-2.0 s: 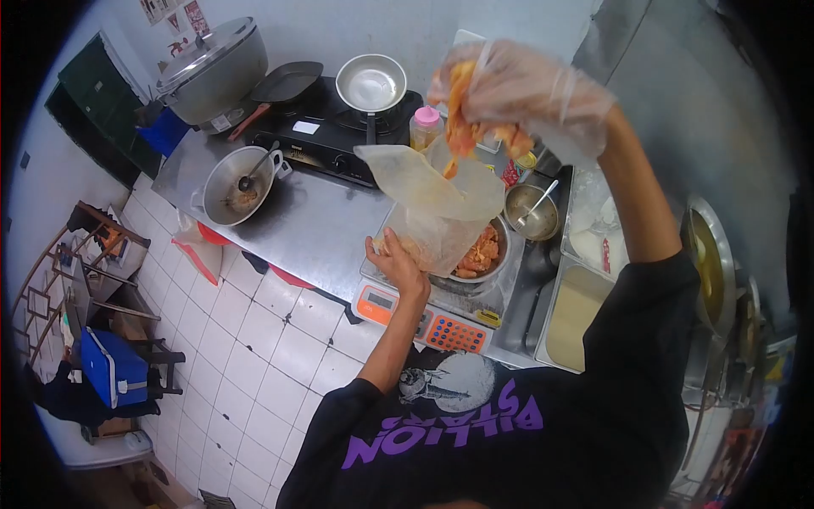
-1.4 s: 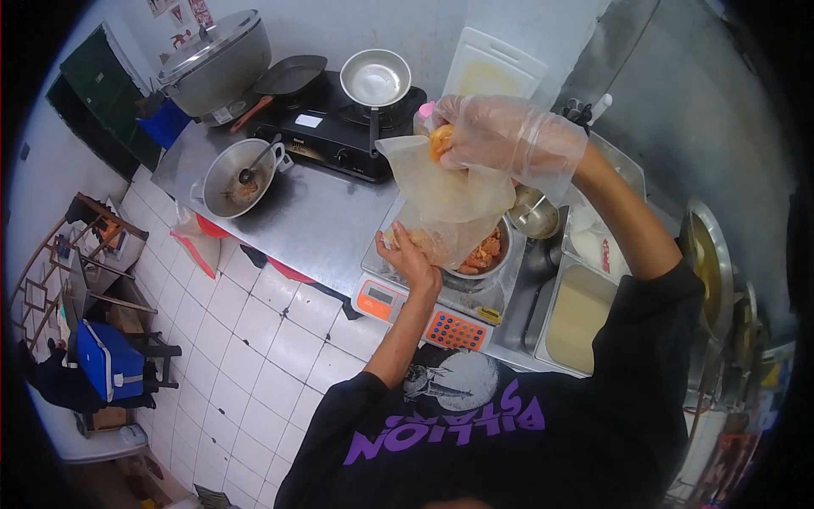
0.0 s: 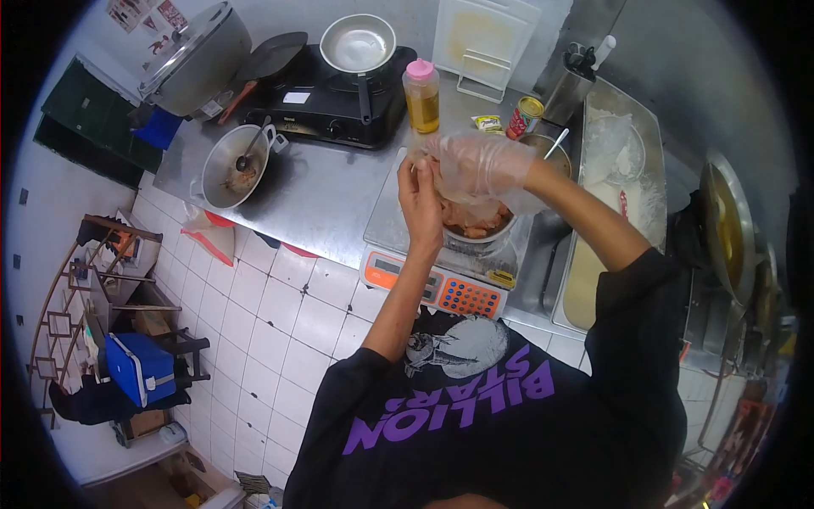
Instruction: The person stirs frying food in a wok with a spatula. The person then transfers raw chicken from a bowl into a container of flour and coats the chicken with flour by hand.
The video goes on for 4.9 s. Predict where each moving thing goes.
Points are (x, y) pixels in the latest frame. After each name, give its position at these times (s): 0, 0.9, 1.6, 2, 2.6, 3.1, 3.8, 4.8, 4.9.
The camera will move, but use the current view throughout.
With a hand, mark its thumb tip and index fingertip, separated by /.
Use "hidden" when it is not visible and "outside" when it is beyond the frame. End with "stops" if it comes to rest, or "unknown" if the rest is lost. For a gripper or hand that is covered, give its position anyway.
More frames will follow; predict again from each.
stained translucent plastic bag: (452, 188) (467, 138) (270, 317) (282, 315) (324, 229) (314, 237) (312, 239) (322, 246) (322, 245)
handful of raw chicken: hidden hidden hidden hidden hidden hidden (500, 170) (480, 216) (480, 219)
left hand: (423, 163)/(422, 156) (405, 79)/(418, 72) (191, 297)/(208, 268) (220, 306)/(223, 286) (281, 211)/(290, 203) (270, 220)/(280, 213) (273, 223)/(280, 216) (302, 243)/(285, 227) (303, 243)/(286, 228)
right hand: (445, 176)/(439, 161) (558, 141)/(547, 137) (470, 211)/(455, 196) (475, 202)/(470, 195) (475, 211)/(466, 206) (498, 193)/(491, 189) (507, 162)/(507, 153) (491, 224)/(477, 219) (490, 227)/(477, 221)

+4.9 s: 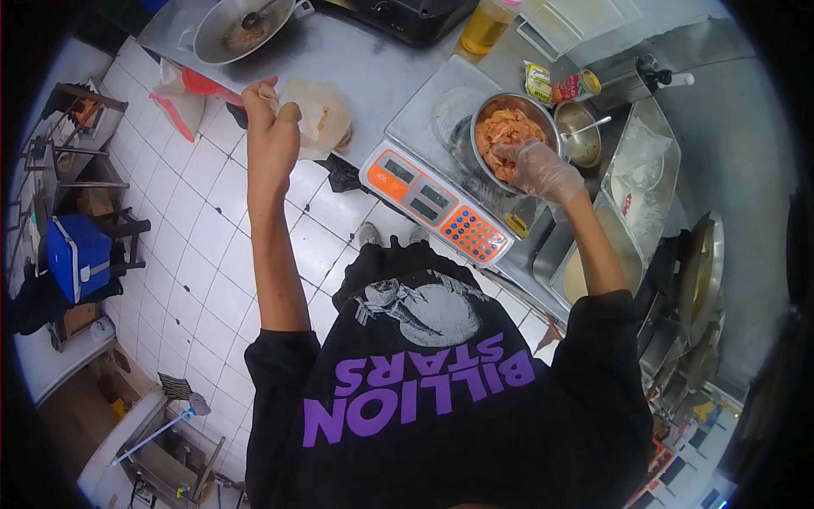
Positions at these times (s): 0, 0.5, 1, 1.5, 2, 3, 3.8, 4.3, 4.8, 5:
handful of raw chicken: (510, 155) (534, 147) (552, 132) (548, 140) (555, 141) (560, 138) (531, 146) (565, 141) (542, 114) (413, 81)
left hand: (291, 107)/(272, 84) (291, 108)/(277, 84) (292, 110)/(278, 84) (292, 111)/(278, 86) (292, 108)/(280, 82) (289, 112)/(278, 85) (291, 114)/(280, 94) (296, 111)/(286, 90) (294, 111)/(286, 91) (298, 112)/(293, 91)
right hand: (518, 169)/(504, 156) (534, 142)/(533, 142) (556, 132)/(558, 123) (545, 144)/(541, 134) (546, 134)/(544, 126) (551, 125)/(555, 123) (529, 150)/(524, 145) (561, 136)/(563, 129) (537, 107)/(533, 95) (421, 64)/(413, 58)

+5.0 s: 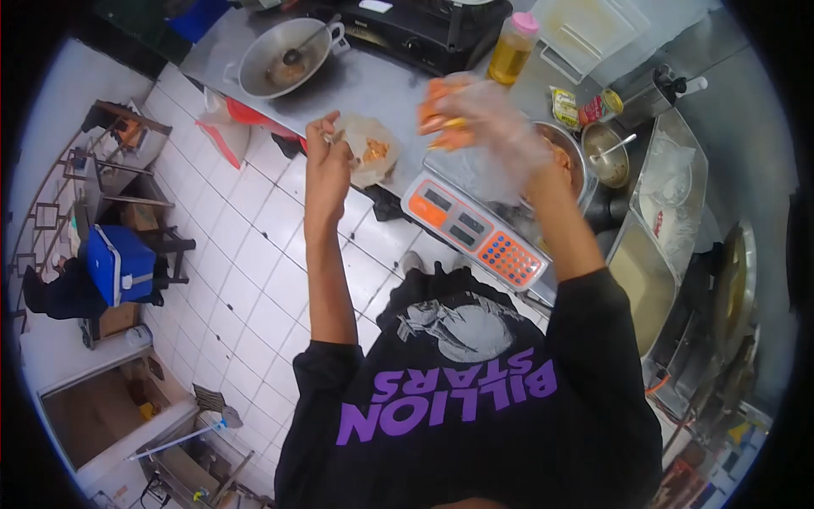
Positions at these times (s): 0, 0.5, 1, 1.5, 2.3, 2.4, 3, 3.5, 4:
stained translucent plastic bag: (368, 150) (357, 138) (367, 120) (410, 66) (443, 53) stops
steel mixing bowl: (555, 165) (555, 165) (555, 165) (555, 165) (547, 169) (544, 169) (540, 169) (533, 168) (528, 170)
pile of raw chicken pieces: (557, 163) (557, 163) (557, 163) (557, 163) (562, 173) (556, 171) (537, 169) (522, 170) (508, 171)
handful of raw chicken: (445, 115) (374, 146) (383, 157) (407, 104) (430, 87) stops
sieve with red handle: (669, 176) (669, 176) (669, 176) (669, 176) (669, 176) (669, 176) (673, 161) (710, 171) (673, 153)
left hand: (343, 147)/(338, 127) (333, 125)/(329, 104) (336, 96)/(336, 74) outside (527, 170)/(496, 151) (524, 183)/(491, 163) (523, 187)/(495, 167) (515, 188)/(487, 168) (508, 190)/(477, 169)
right hand: (445, 104)/(439, 97) (363, 138)/(365, 131) (417, 112)/(407, 100) (594, 177)/(592, 170) (669, 198)/(668, 186) (673, 212)/(676, 208) (680, 208)/(679, 203) (702, 210)/(703, 210) (690, 184)/(693, 188)

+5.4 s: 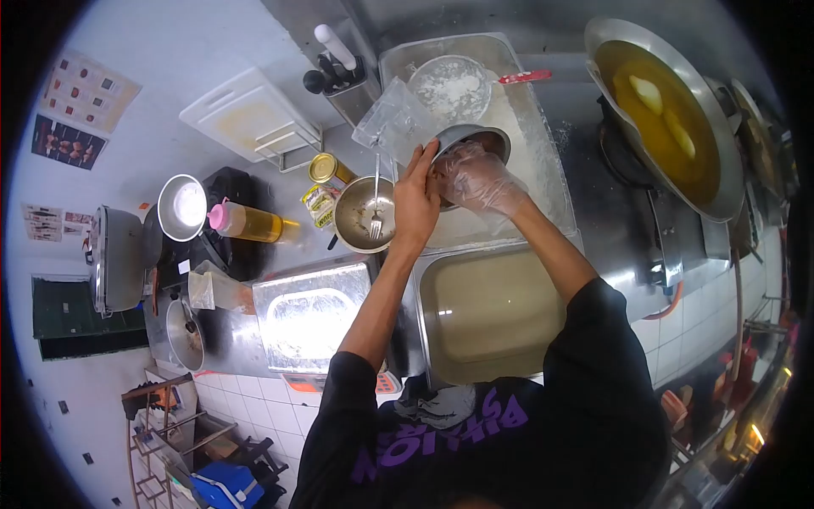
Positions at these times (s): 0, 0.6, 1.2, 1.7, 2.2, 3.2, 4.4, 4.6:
steel mixing bowl: (468, 163) (418, 150) (348, 166) (280, 233) (292, 234) stops
pile of raw chicken pieces: (458, 178) (475, 219) (475, 219) (464, 228) (486, 211) (459, 230) (470, 220) (470, 220)
clear plastic bag of flour: (398, 123) (398, 123) (398, 123) (398, 123) (398, 123) (415, 138) (348, 128) (340, 127)
left hand: (431, 178)/(434, 142) (384, 175)/(384, 135) (322, 203)/(302, 178) (261, 258)/(258, 253) (274, 251)/(266, 256) (423, 139)/(403, 141) (325, 117)/(331, 112) (313, 124)/(320, 120)
right hand: (445, 183)/(441, 167) (492, 179)/(489, 168) (474, 203)/(462, 187) (451, 232)/(454, 228) (486, 178)/(492, 165) (448, 237)/(456, 235) (457, 195)/(458, 169) (458, 163)/(465, 133)

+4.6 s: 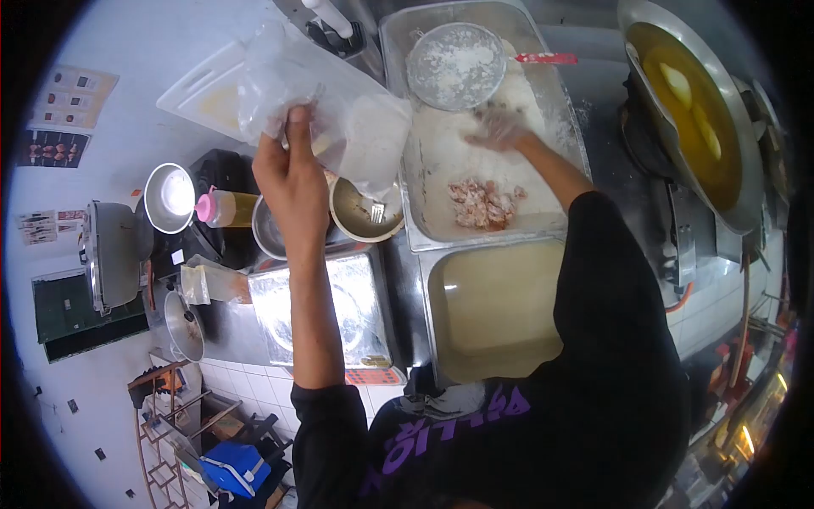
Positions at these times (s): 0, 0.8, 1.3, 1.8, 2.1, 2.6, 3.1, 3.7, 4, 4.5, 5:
pile of raw chicken pieces: (485, 205) (485, 205) (485, 205) (485, 205) (485, 205) (485, 205) (485, 205) (485, 205) (485, 205) (485, 205) (467, 206)
clear plastic bag of flour: (333, 112) (340, 124) (407, 109) (495, 128) (521, 137) (513, 132) (506, 127) (550, 144) (560, 121) (531, 111) (503, 111)
left hand: (297, 111)/(307, 103) (312, 120)/(322, 111) (408, 116)/(415, 107) (392, 155)/(392, 140) (448, 166)/(440, 157) (456, 179)/(449, 180) (456, 174)/(454, 170) (488, 141)/(483, 133) (584, 80)/(575, 66) (558, 57)/(559, 51) (466, 81)/(476, 59)
right hand: (469, 141)/(477, 108) (483, 178)/(485, 165) (490, 163)/(472, 154) (553, 143)/(558, 122) (580, 139)/(597, 93) (570, 149)/(576, 103) (559, 144)/(560, 81) (594, 169)/(617, 143) (565, 177)/(574, 156) (518, 206)/(526, 181) (470, 228)/(451, 199)

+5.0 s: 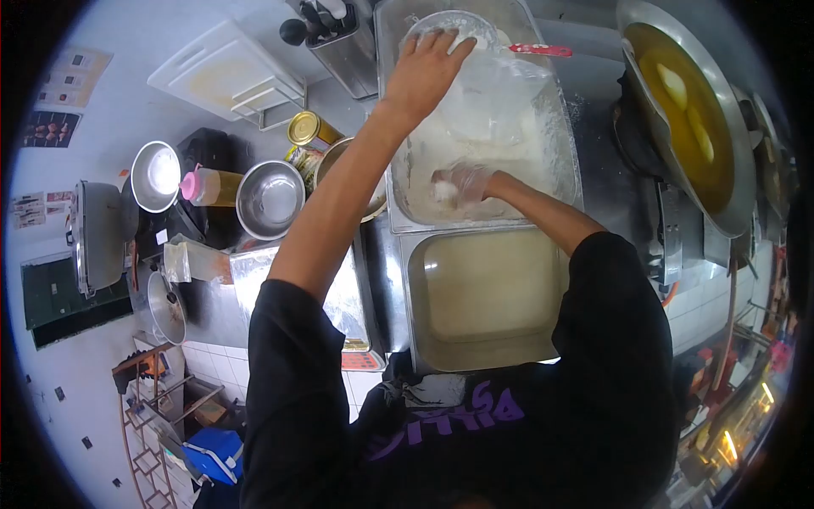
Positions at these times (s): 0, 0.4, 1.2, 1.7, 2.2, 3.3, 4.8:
pile of raw chicken pieces: (452, 191) (454, 184) (476, 191) (467, 191) (474, 195) (513, 188) (491, 188)
clear plastic bag of flour: (493, 98) (487, 90) (487, 90) (487, 90) (487, 90) (488, 86) (528, 28)
left hand: (456, 65)/(469, 43) (378, 187)/(375, 172) (366, 288)/(364, 277) (367, 284)/(365, 272) (362, 300)/(361, 288) (452, 103)/(423, 74) outside
right hand: (454, 213)/(436, 184) (461, 203)/(449, 163) (486, 201)/(472, 167) (458, 188)/(458, 164) (447, 191)/(441, 158) (506, 187)/(510, 179) (485, 189)/(493, 180)

